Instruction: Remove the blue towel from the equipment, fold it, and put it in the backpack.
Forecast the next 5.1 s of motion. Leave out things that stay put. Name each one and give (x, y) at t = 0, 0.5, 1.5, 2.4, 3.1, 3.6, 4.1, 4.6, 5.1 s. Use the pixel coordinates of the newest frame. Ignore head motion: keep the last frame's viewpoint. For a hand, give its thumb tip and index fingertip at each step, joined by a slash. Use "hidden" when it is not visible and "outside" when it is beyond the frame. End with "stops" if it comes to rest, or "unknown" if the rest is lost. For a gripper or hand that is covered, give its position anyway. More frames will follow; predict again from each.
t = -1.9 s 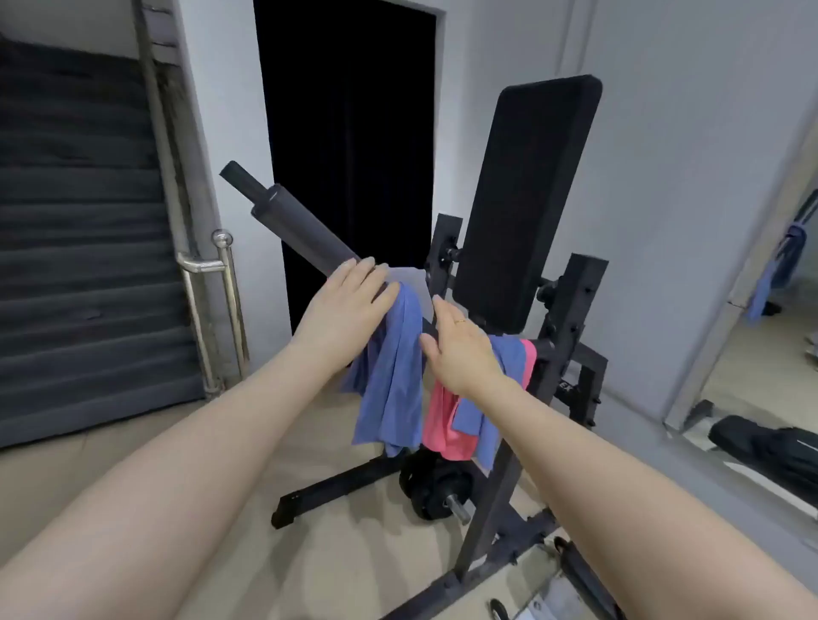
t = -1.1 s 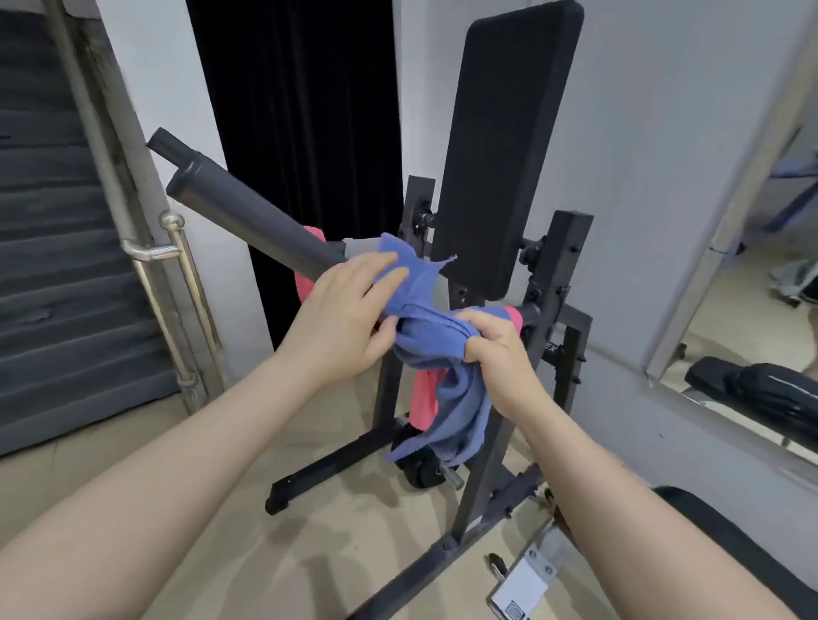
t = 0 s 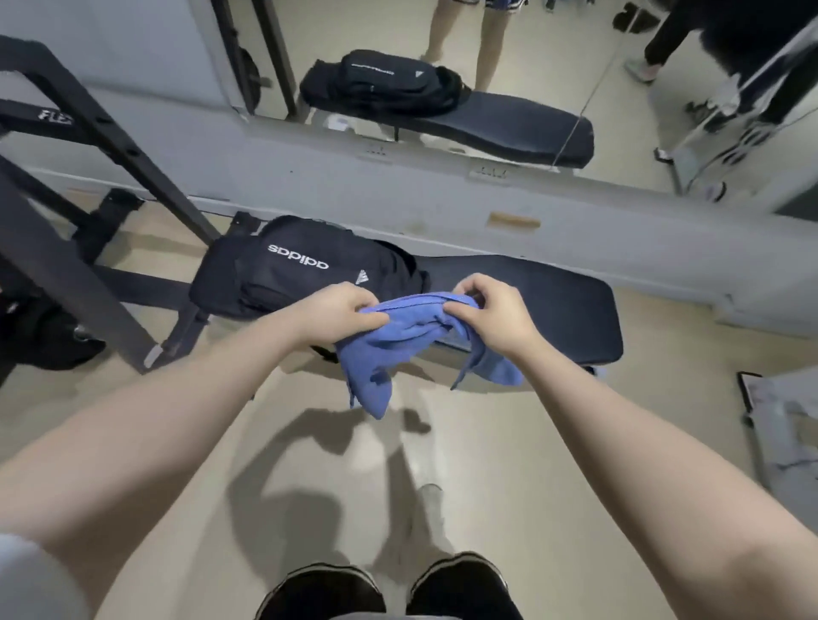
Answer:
blue towel: (403, 335) (531, 267) (509, 299) (558, 338) (509, 302) (506, 281) (498, 281) (494, 287) (489, 293)
left hand: (383, 314)/(361, 327) (510, 269)/(503, 261) (467, 285)/(460, 289) (504, 311)/(499, 306) (464, 261)/(462, 249) (443, 287)/(428, 274) (445, 271)/(439, 279) (434, 291)/(435, 276) (555, 346)/(558, 336)
right hand: (446, 307)/(452, 305) (575, 276)/(576, 273) (556, 290)/(551, 290) (606, 326)/(623, 323) (534, 270)/(535, 264) (438, 262)/(428, 250) (458, 247)/(458, 241) (475, 263)/(467, 259) (595, 295)/(588, 287)

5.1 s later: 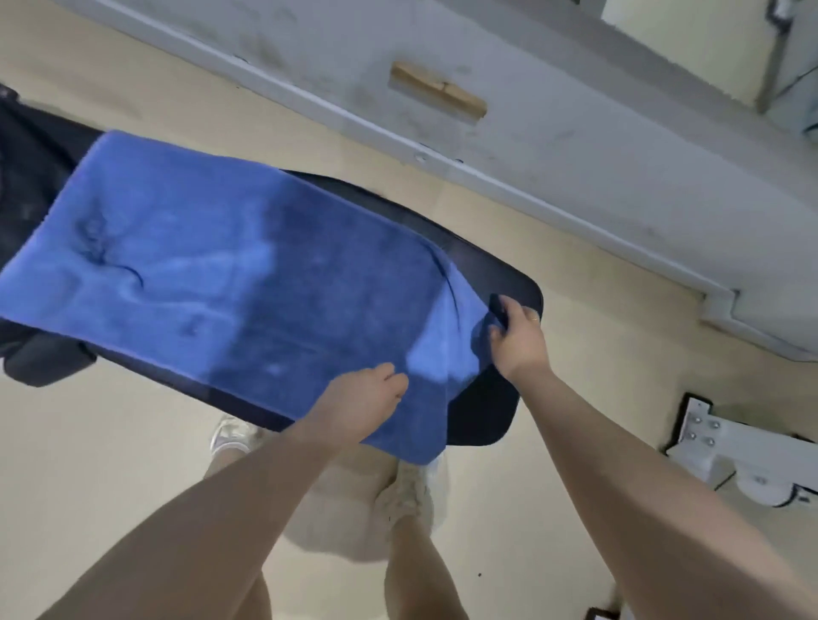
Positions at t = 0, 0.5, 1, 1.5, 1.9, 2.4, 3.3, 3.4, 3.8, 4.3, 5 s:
blue towel: (262, 281) (301, 304) (335, 309) (323, 335) (276, 310) (252, 331) (237, 334) (268, 334) (355, 354) (398, 352) (386, 352)
left hand: (369, 420)/(374, 410) (448, 436)/(435, 404) (483, 448)/(492, 443) (175, 354)/(184, 328) (125, 344)/(103, 301) (90, 307)/(83, 308) (93, 353)/(45, 365) (153, 374)/(116, 383) (375, 445)/(375, 443) (439, 407)/(430, 415) (341, 238)/(332, 250)
right hand: (494, 326)/(496, 298) (512, 337)/(514, 338) (561, 325)/(561, 312) (308, 269)/(298, 261) (158, 232)/(148, 231) (171, 212)/(150, 213) (231, 152)/(218, 164) (289, 194)/(273, 199) (483, 292)/(469, 294) (529, 335)/(525, 333) (516, 302)/(509, 303)

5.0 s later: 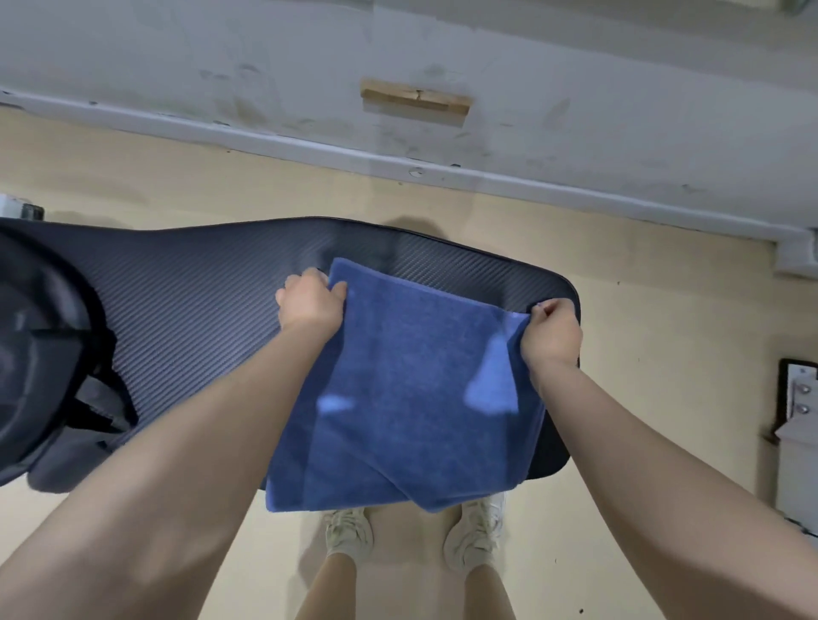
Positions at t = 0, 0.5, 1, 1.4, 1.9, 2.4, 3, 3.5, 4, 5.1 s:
blue towel: (409, 390) (341, 362) (327, 347) (329, 345) (327, 359) (324, 367) (330, 365) (320, 369) (323, 387) (329, 332)
left hand: (337, 277)/(330, 291) (220, 254)/(228, 251) (223, 355)/(208, 344) (254, 513)/(244, 494) (212, 483)/(226, 477) (262, 481)/(267, 453) (212, 476)/(237, 433) (162, 454)/(191, 434) (170, 435)/(188, 432) (290, 335)/(291, 299)
right hand: (545, 304)/(538, 307) (448, 260)/(440, 247) (449, 333)/(456, 321) (439, 426)/(463, 418) (456, 425)/(463, 437) (382, 452)/(394, 417) (418, 483)/(422, 421) (382, 465)/(371, 457) (412, 418)/(428, 430) (321, 317)/(333, 283)

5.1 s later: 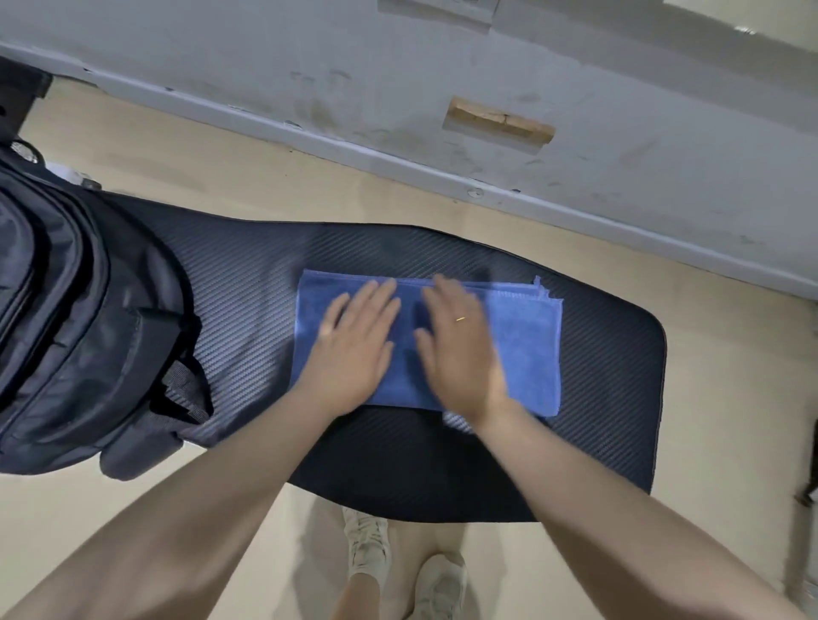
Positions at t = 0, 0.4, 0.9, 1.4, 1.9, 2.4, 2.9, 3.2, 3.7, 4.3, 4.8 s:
blue towel: (422, 343) (423, 345) (418, 343) (394, 339) (381, 345) (383, 338) (429, 329) (432, 327) (424, 337) (408, 386) (207, 437)
left hand: (381, 341)/(381, 305) (394, 371)/(353, 297) (462, 372)/(452, 297) (454, 348)/(461, 303) (337, 357)/(308, 306) (348, 341)/(332, 318) (466, 366)/(454, 315) (438, 404)/(443, 383) (407, 428)/(416, 371) (362, 339)/(375, 332) (126, 370)/(156, 354)
right hand: (421, 327)/(430, 294) (489, 342)/(514, 299) (504, 358)/(519, 363) (467, 345)/(491, 295) (422, 344)/(430, 312) (403, 363)/(406, 314) (476, 335)/(449, 328) (445, 380)/(455, 327) (451, 415)/(438, 312) (389, 335)/(428, 361) (141, 398)/(139, 378)

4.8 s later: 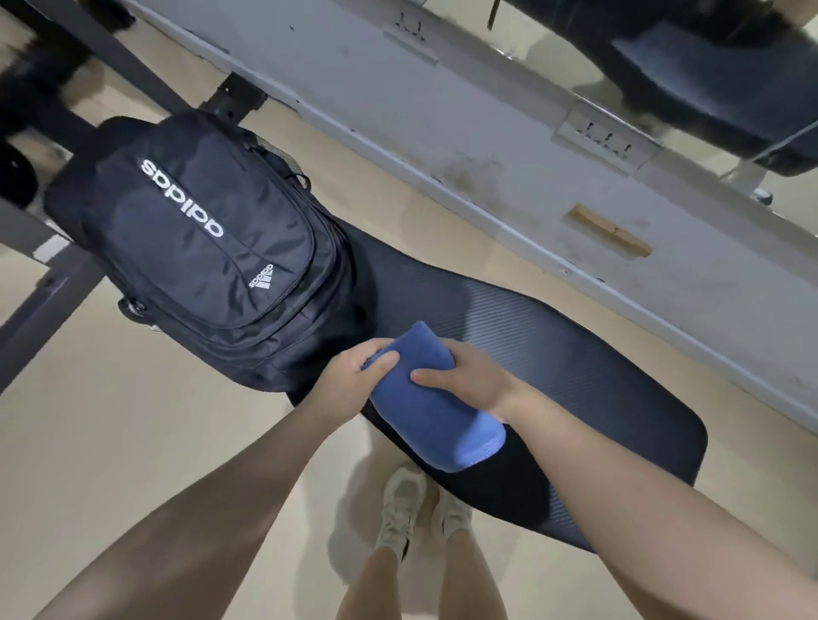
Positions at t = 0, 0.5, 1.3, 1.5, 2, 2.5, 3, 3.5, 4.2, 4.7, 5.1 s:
blue towel: (432, 403) (383, 347) (354, 327) (302, 301) (275, 281) (295, 289) (275, 294) (272, 291) hidden hidden hidden
black Adidas backpack: (217, 249) (227, 250) (238, 253) (239, 253) (235, 248) (229, 239) (239, 243) (231, 244) (264, 275) stops
left hand: (394, 351)/(409, 347) (319, 337)/(304, 300) (207, 294)/(221, 291) (212, 307)/(229, 292) (210, 312)/(228, 259) (176, 265)/(220, 211) (206, 274)/(246, 226) (215, 272)/(244, 228) outside/(22, 231) unknown
right hand: (409, 371)/(404, 359) (377, 329)/(368, 311) (348, 318)/(331, 298) (312, 292)/(303, 293) (273, 257)/(253, 248) (290, 251)/(303, 235) (276, 320)/(284, 292) (269, 318)/(279, 276) (169, 214)/(196, 240) unknown

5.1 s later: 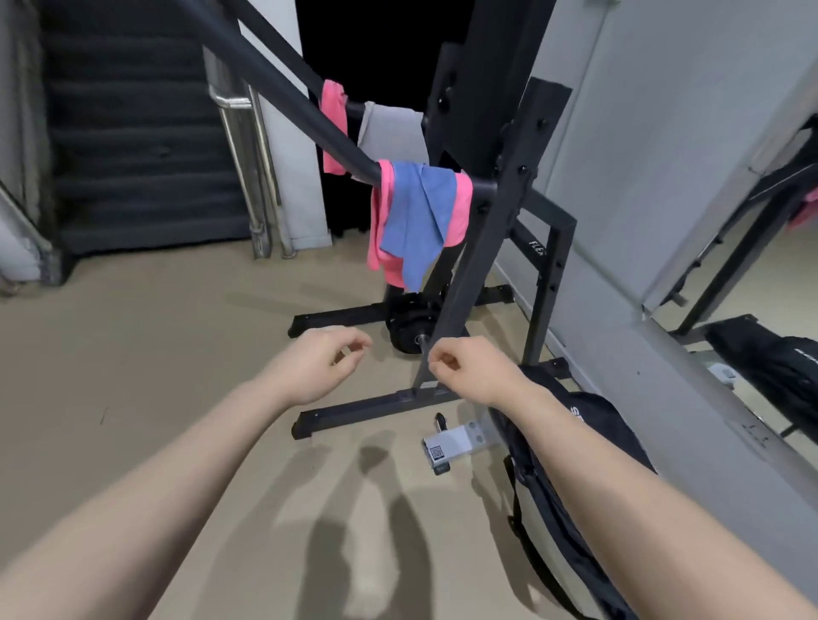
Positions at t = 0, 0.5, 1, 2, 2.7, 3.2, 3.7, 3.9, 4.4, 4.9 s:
blue towel: (419, 217) (419, 217) (416, 222) (452, 174) (577, 458) outside outside outside outside outside
left hand: (359, 350)/(371, 343) (379, 200)/(390, 186) (382, 203)/(380, 177) (436, 99)/(451, 85) (607, 409)/(592, 393) outside outside outside outside outside
right hand: (434, 358)/(431, 366) (426, 205)/(424, 207) (408, 164)/(427, 177) (472, 98)/(460, 84) (665, 421)/(666, 422) outside outside outside outside outside

